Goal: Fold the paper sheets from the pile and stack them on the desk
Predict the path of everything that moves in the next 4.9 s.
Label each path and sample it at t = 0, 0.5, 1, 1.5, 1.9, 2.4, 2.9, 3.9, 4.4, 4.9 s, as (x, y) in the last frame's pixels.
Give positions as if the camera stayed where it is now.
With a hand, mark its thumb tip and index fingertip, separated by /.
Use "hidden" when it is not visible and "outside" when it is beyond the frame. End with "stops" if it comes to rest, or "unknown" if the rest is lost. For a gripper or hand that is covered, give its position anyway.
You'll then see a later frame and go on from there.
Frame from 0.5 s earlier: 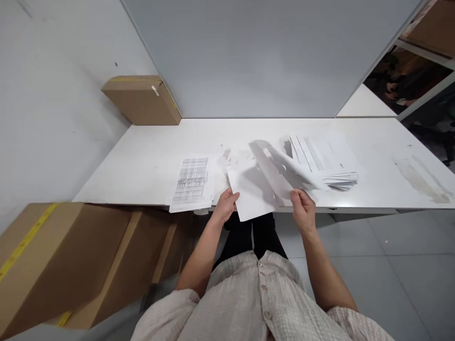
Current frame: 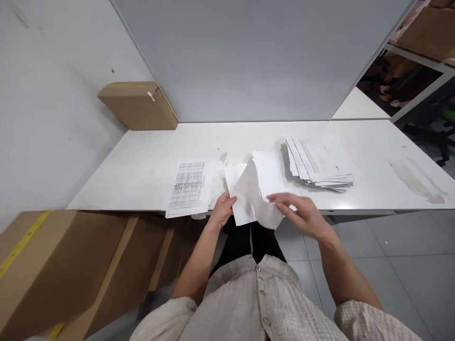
blank white paper sheets: (239, 194) (234, 205) (240, 196) (238, 197) (231, 194) (240, 198) (241, 199) (256, 186) (254, 188) (266, 173)
white sheet with printed text: (272, 174) (279, 179) (274, 182) (274, 179) (294, 178) (329, 156) (323, 159) stops
left hand: (239, 196)/(239, 189) (228, 192)/(231, 189) (232, 193)/(231, 189) (229, 194)/(229, 189) (223, 194)/(224, 187) (230, 196)/(229, 189) (231, 196)/(231, 190) (227, 180)/(229, 182) (233, 178)/(234, 184) (247, 186)/(246, 182)
right hand: (280, 202)/(272, 201) (280, 192)/(277, 194) (277, 219)/(280, 195) (285, 215)/(271, 197) (309, 188)/(305, 183) (357, 164)/(361, 161) (364, 165)/(383, 160) (278, 185)/(274, 177) (272, 181)/(271, 178) (282, 179)/(285, 177)

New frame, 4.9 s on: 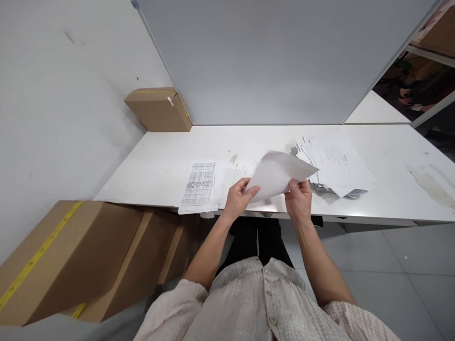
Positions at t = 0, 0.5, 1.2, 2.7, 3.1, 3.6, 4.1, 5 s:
blank white paper sheets: (276, 174) (275, 181) (270, 189) (273, 210) (274, 221) (277, 219) (281, 207) (280, 207)
left hand: (258, 187)/(256, 182) (246, 188)/(248, 187) (245, 190)/(245, 186) (252, 189)/(253, 192) (252, 198)/(251, 191) (258, 191)/(255, 194) (252, 185)/(253, 179) (250, 185)/(260, 174)
right hand: (292, 181)/(295, 179) (295, 194)/(296, 190) (295, 186)/(295, 184) (300, 201)/(303, 186) (284, 210)/(281, 212) (287, 211)/(285, 214) (291, 200)/(290, 201) (291, 201)/(290, 203)

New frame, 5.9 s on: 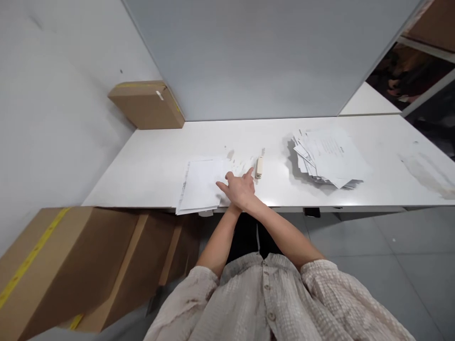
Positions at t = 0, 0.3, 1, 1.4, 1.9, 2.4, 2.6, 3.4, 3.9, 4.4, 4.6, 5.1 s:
white sheet with printed text: (331, 155) (331, 155) (334, 149) (325, 146) (279, 199) (274, 201) (273, 201) (256, 223) hidden hidden hidden hidden
blank white paper sheet: hidden hidden hidden hidden (332, 150) (332, 154) (325, 153) (270, 207) (270, 203) (269, 178) (267, 176) (290, 172)
right hand: (219, 182)/(226, 181) (313, 161)/(319, 158) (323, 164)/(320, 171) (316, 180)/(309, 177) (318, 166)/(333, 159) (336, 164)/(329, 169) (330, 176)/(325, 175) (292, 212)/(291, 215) (292, 205)/(293, 193) (287, 178)/(283, 173) (284, 179)/(279, 174) (299, 181)/(298, 178)

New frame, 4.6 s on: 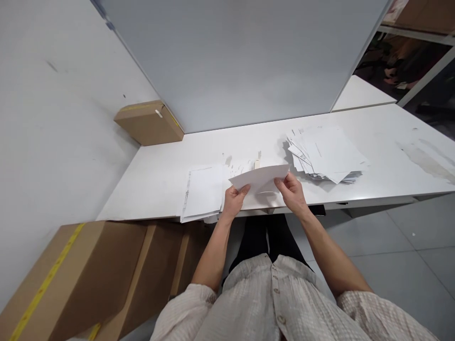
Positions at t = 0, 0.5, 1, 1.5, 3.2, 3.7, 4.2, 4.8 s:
blank white paper sheet: (259, 178) (282, 171) (279, 189) (274, 225) (276, 200) (233, 191) (202, 189) (202, 189)
left hand: (250, 187)/(250, 181) (253, 196)/(252, 194) (255, 209)/(259, 206) (251, 198)/(250, 199) (247, 185)/(256, 174) unknown
right hand: (277, 179)/(273, 174) (293, 180)/(292, 177) (295, 219)/(303, 196) (285, 214)/(282, 214) (286, 191)/(284, 192) (244, 175)/(241, 176) (231, 178)/(235, 178) (312, 166)/(316, 170)

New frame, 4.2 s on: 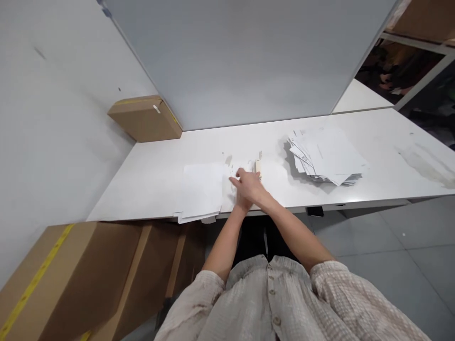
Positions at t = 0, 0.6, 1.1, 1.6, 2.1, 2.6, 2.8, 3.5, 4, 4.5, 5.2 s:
printed sheet with logo and paragraphs: (326, 154) (330, 152) (285, 164) (265, 193) (266, 189) (248, 194) (240, 182) hidden hidden hidden hidden
printed form sheet: hidden hidden hidden (325, 152) (315, 156) (272, 183) (267, 189) (265, 187) (266, 179) (268, 178) (280, 219)
left hand: (251, 181)/(257, 179) (251, 185)/(258, 172) (242, 177)/(255, 173) (251, 185)/(251, 175) (252, 185)/(255, 178) (249, 183)/(254, 180) (246, 180)/(254, 180) (252, 182)/(260, 180) (251, 181)/(255, 174) (255, 181)/(258, 176) (250, 188)/(251, 187)
right hand: (232, 178)/(236, 178) (314, 168)/(318, 172) (292, 186)/(282, 187) (316, 167)/(324, 161) (333, 161)/(327, 161) (301, 188)/(299, 192) (293, 196)/(293, 201) (287, 187)/(284, 180) (284, 182)/(283, 181) (286, 179)/(285, 177) (291, 213)/(290, 215)

